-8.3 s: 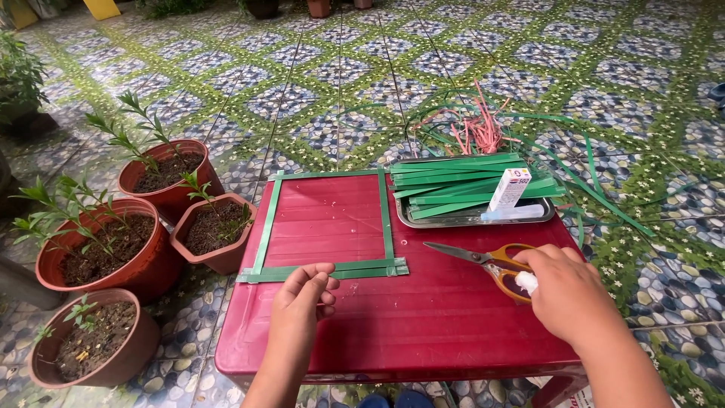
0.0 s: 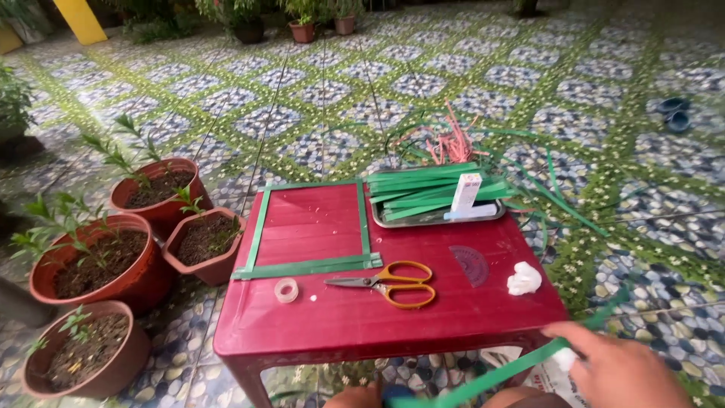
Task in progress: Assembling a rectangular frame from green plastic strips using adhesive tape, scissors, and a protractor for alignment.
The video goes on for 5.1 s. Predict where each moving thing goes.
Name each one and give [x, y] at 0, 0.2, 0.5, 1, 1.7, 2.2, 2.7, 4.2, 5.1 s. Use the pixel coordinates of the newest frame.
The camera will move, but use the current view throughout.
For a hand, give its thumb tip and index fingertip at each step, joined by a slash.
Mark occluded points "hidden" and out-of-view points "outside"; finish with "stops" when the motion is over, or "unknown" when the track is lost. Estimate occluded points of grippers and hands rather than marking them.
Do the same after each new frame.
long green plastic strip: [515, 366] [479, 318] [359, 285] [372, 282] [390, 295] [370, 291] [373, 285] [385, 291] [377, 284]
crumpled white tissue: [523, 279] [523, 279] [523, 279] [523, 279] [523, 279] [514, 287] [381, 284] [411, 247] [406, 254]
right hand: [570, 361]/[543, 333] [495, 355]/[454, 310] [384, 360]/[369, 357] [490, 246]/[482, 233] [386, 277]/[378, 274] [515, 286]/[521, 270] [382, 290]/[370, 268] [404, 262]/[403, 244] [411, 266]/[404, 255]

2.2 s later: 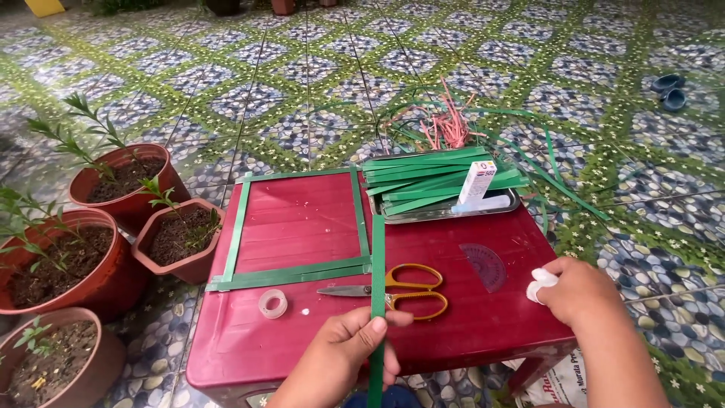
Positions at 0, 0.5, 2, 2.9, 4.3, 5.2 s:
long green plastic strip: [377, 312] [381, 305] [397, 314] [385, 302] [390, 302] [397, 309]
crumpled white tissue: [536, 291] [391, 305] [426, 255] [418, 262] [403, 292] [414, 256]
left hand: [386, 319]/[411, 319] [388, 324]/[398, 334] [394, 331]/[408, 282] [384, 313]/[397, 306] [388, 310]/[398, 333] [402, 329]/[412, 320]
right hand: [541, 292]/[545, 272] [395, 314]/[379, 287] [419, 277]/[417, 254] [425, 278]/[416, 263] [414, 283]/[400, 283] [421, 266]/[415, 247]

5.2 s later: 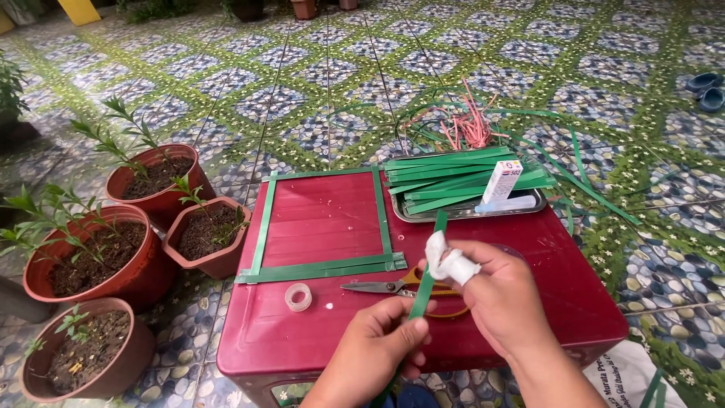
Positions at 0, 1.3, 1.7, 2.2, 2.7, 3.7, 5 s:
long green plastic strip: [420, 304] [418, 279] [406, 314] [408, 286] [421, 284] [423, 288] [431, 287]
crumpled white tissue: [437, 252] [398, 335] [418, 285] [433, 282] [421, 293] [413, 306] [448, 252]
left hand: [426, 323]/[435, 315] [400, 361]/[424, 294] [399, 365]/[425, 291] [403, 313]/[407, 313] [411, 316]/[414, 341] [414, 319]/[416, 345] [396, 342]/[417, 327]
right hand: [445, 262]/[439, 243] [405, 332]/[387, 325] [424, 295]/[414, 278] [442, 287]/[427, 278] [429, 290]/[411, 280] [414, 308]/[407, 306] [457, 264]/[454, 243]

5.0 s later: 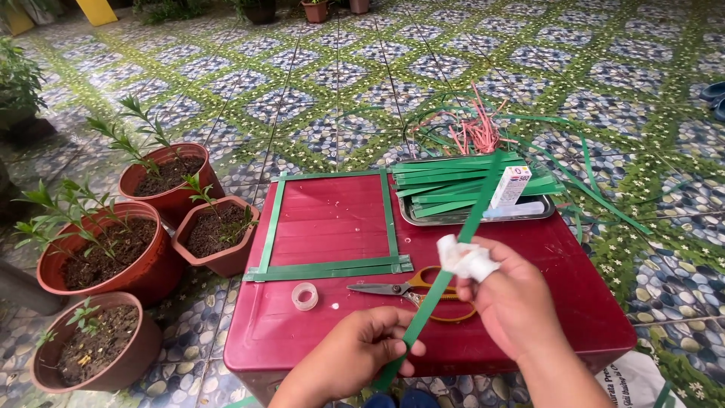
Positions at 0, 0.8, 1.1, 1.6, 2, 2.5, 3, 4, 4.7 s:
long green plastic strip: [437, 289] [415, 279] [419, 271] [425, 277] [424, 275] [430, 273] [414, 280] [375, 266] [388, 319]
crumpled white tissue: [455, 255] [400, 324] [420, 284] [449, 266] [417, 322] [415, 315] [421, 308] [538, 262] hidden
left hand: [401, 343]/[423, 328] [402, 335]/[412, 296] [398, 351]/[420, 298] [400, 330]/[414, 294] [401, 323]/[406, 293] [403, 328]/[402, 290] [397, 323]/[400, 286] [362, 304]/[383, 300] [325, 357]/[328, 371]
right hand: [463, 267]/[461, 246] [408, 335]/[406, 318] [429, 305]/[426, 285] [458, 263]/[449, 256] [412, 316]/[396, 305] [417, 313]/[402, 297] [427, 307]/[411, 298] [553, 268]/[548, 258] [542, 232]/[495, 247]

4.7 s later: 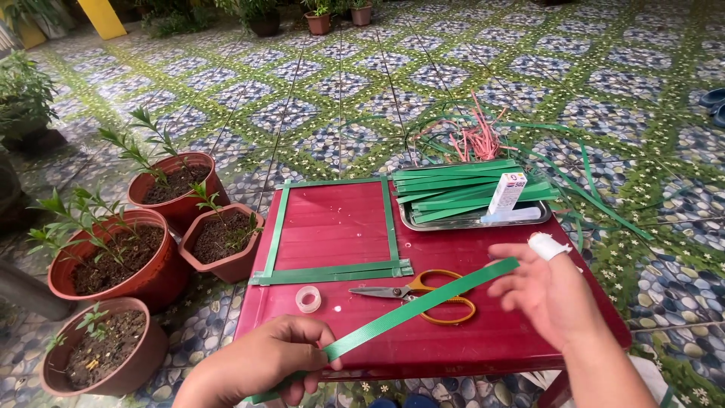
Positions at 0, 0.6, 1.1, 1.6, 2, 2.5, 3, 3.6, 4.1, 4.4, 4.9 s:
long green plastic strip: [391, 320] [422, 322] [416, 311] [422, 319] [423, 323] [422, 324] [408, 316] [403, 313] [411, 317] [403, 312] [402, 312]
clear plastic protractor: [507, 269] [507, 269] [507, 269] [507, 269] [507, 269] [507, 269] [507, 269] [507, 269] [499, 278] [488, 263] [422, 283]
left hand: [330, 355]/[333, 369] [379, 353]/[374, 364] [423, 321]/[422, 329] [433, 330]/[442, 352] [434, 332]/[441, 357] [433, 333]/[440, 357] [416, 314]/[432, 327] [409, 309]/[429, 316] [417, 318]/[434, 307] [408, 309]/[421, 289] [405, 308]/[415, 286]
right hand: [539, 236]/[494, 251] [520, 257]/[504, 258] [422, 296]/[417, 287] [423, 311]/[418, 259] [424, 315]/[423, 264] [425, 316]/[422, 263] [462, 279]/[450, 258] [507, 276]/[518, 254] [499, 287]/[517, 265] [497, 274]/[499, 276] [427, 282]/[420, 283]

